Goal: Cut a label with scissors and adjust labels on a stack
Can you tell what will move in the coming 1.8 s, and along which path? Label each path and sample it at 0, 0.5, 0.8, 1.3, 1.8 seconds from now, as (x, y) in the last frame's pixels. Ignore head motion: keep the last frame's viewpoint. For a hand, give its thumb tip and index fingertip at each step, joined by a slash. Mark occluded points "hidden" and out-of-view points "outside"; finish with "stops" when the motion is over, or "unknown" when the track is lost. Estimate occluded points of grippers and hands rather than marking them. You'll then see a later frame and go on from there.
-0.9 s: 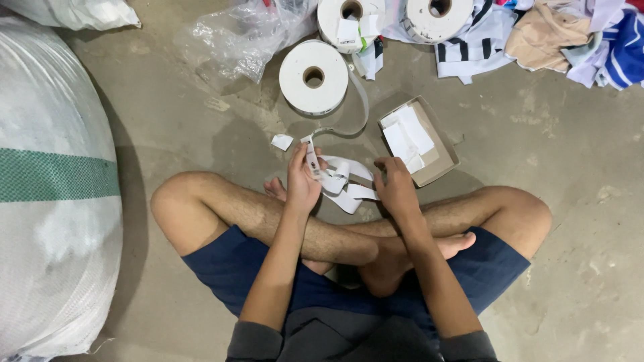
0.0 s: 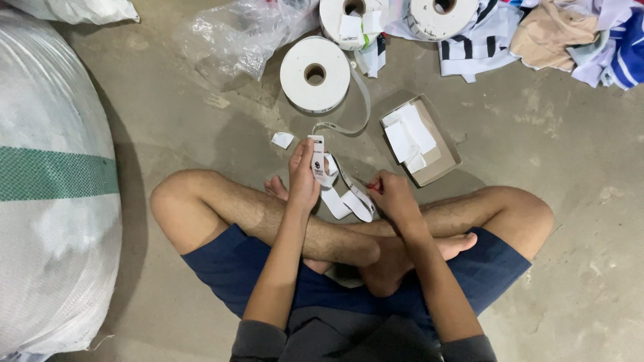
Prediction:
white printed label strip: (318, 159) (339, 160) stops
red thread snips: (374, 185) (375, 163) stops
left hand: (308, 140)/(318, 144) (336, 147)/(341, 152) (333, 144)/(338, 151) (328, 144)/(333, 147) (344, 149)/(346, 151)
right hand: (369, 193)/(373, 186) (383, 163)/(369, 152) (373, 167)/(371, 152) (366, 169)/(369, 153) (368, 169)/(372, 152)

